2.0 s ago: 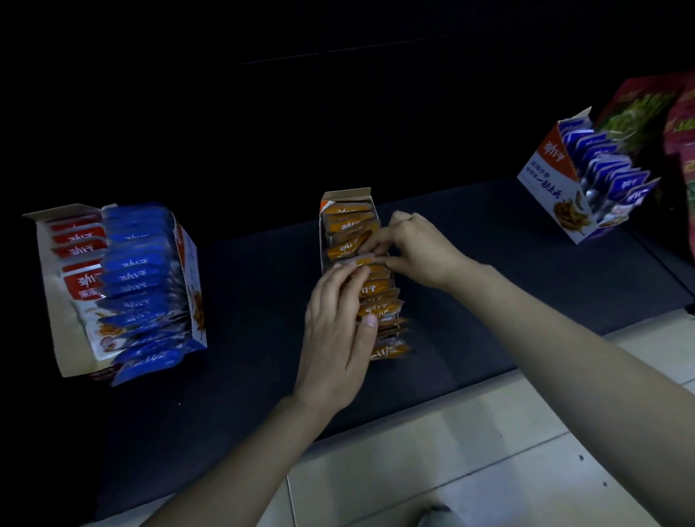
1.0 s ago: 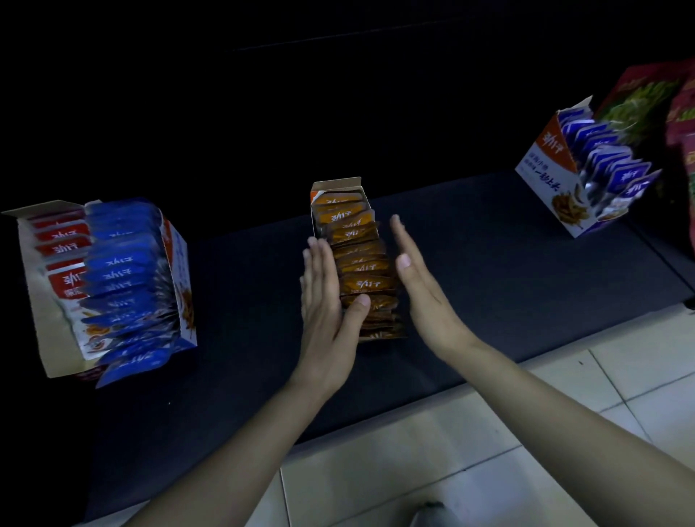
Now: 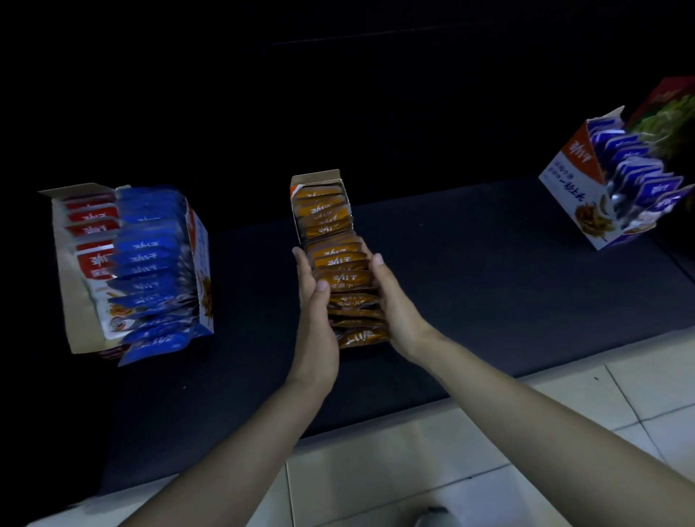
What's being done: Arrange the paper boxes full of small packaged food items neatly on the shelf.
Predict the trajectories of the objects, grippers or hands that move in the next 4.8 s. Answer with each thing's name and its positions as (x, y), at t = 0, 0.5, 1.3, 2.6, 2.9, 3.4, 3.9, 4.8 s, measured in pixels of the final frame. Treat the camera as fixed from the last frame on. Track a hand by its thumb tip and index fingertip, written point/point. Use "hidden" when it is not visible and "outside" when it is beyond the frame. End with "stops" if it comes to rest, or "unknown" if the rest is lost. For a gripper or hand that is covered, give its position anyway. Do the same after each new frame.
paper box of orange snack packets: (339, 261) (275, 264) (212, 253) (256, 247) stops
paper box of purple snack packets: (614, 181) (614, 181) (614, 181) (614, 181) (614, 181) outside (653, 230) (614, 265)
left hand: (325, 277)/(299, 243) (248, 299)/(227, 266) (210, 327)/(228, 301) (444, 321)/(429, 286) (529, 263)/(503, 250) (630, 189)/(639, 198) (541, 249)/(554, 247) (547, 277)/(492, 243)
right hand: (368, 255)/(353, 240) (309, 347)/(325, 269) (242, 339)/(252, 262) (498, 307)/(493, 283) (637, 265)/(646, 252) (643, 217)/(639, 194) (566, 296)/(551, 252) (530, 311)/(535, 241)

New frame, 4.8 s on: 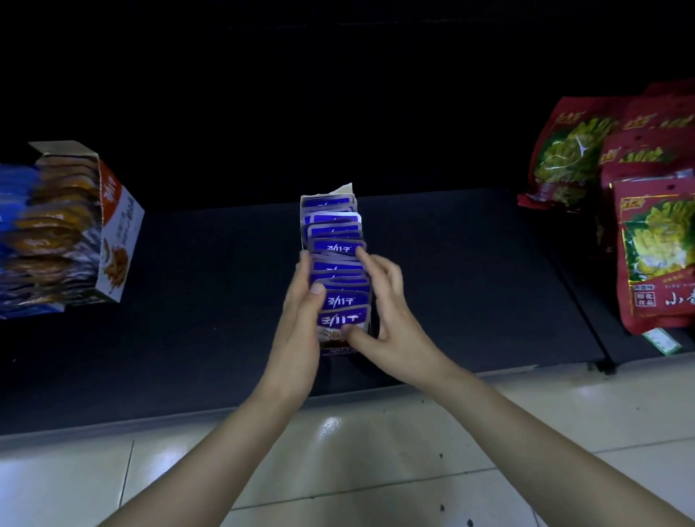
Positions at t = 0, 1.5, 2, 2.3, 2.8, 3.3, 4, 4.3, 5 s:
left hand: (328, 283)/(309, 245) (330, 270)/(304, 228) (328, 259)/(302, 219) (333, 263)/(308, 218) (330, 270)/(321, 230) (332, 272)/(318, 229) (333, 248)/(295, 207) (320, 241)/(302, 210) (316, 252)/(308, 222)
right hand: (345, 321)/(362, 249) (344, 282)/(354, 235) (341, 271)/(354, 225) (344, 279)/(356, 229) (363, 240)/(352, 220) (347, 231)/(342, 224) (372, 223)/(369, 190) (359, 239)/(352, 212) (378, 245)/(367, 219)

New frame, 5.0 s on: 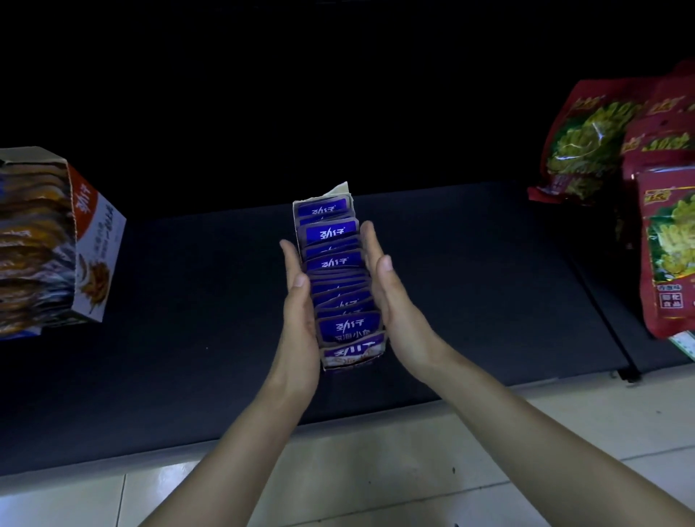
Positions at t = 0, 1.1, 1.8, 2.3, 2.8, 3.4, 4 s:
paper box of purple snack packets: (338, 277) (337, 280) (340, 280) (338, 280) (242, 273) (101, 244) (85, 238)
left hand: (314, 270)/(305, 232) (348, 318)/(291, 262) (331, 299)/(293, 255) (314, 309)/(302, 273) (208, 316)/(233, 293) (80, 328)/(94, 319) (109, 329)/(101, 298)
right hand: (384, 258)/(370, 225) (365, 275)/(354, 266) (380, 295)/(374, 251) (356, 365)/(391, 274) (263, 349)/(277, 273) (124, 317)/(153, 248) (130, 310)/(147, 241)

